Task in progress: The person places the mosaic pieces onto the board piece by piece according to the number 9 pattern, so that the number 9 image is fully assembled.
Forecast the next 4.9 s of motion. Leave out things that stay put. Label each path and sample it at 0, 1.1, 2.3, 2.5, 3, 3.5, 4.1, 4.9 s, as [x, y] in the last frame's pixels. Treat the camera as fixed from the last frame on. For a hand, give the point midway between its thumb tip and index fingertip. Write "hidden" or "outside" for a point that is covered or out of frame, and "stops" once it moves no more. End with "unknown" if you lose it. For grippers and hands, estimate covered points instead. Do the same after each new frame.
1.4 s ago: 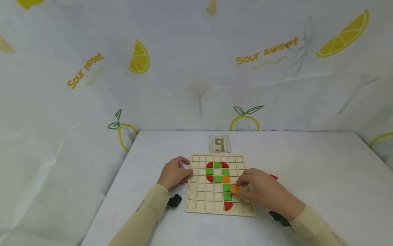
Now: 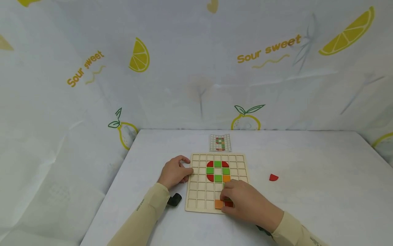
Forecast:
red quarter-circle mosaic tile: [274, 178] [274, 178] [274, 177] [275, 177] [276, 177] [274, 176] [262, 176] [234, 183]
right hand: [227, 208] [227, 208] [276, 181] [280, 180] [284, 180] [282, 180] [269, 180] [241, 189]

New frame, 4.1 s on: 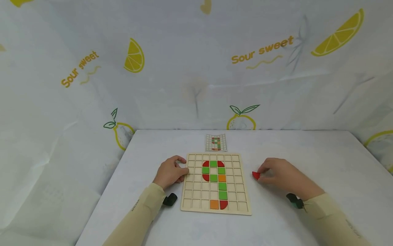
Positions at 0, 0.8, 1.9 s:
red quarter-circle mosaic tile: [256, 175] [228, 182] [204, 203]
right hand: [264, 179] [235, 188] [214, 205]

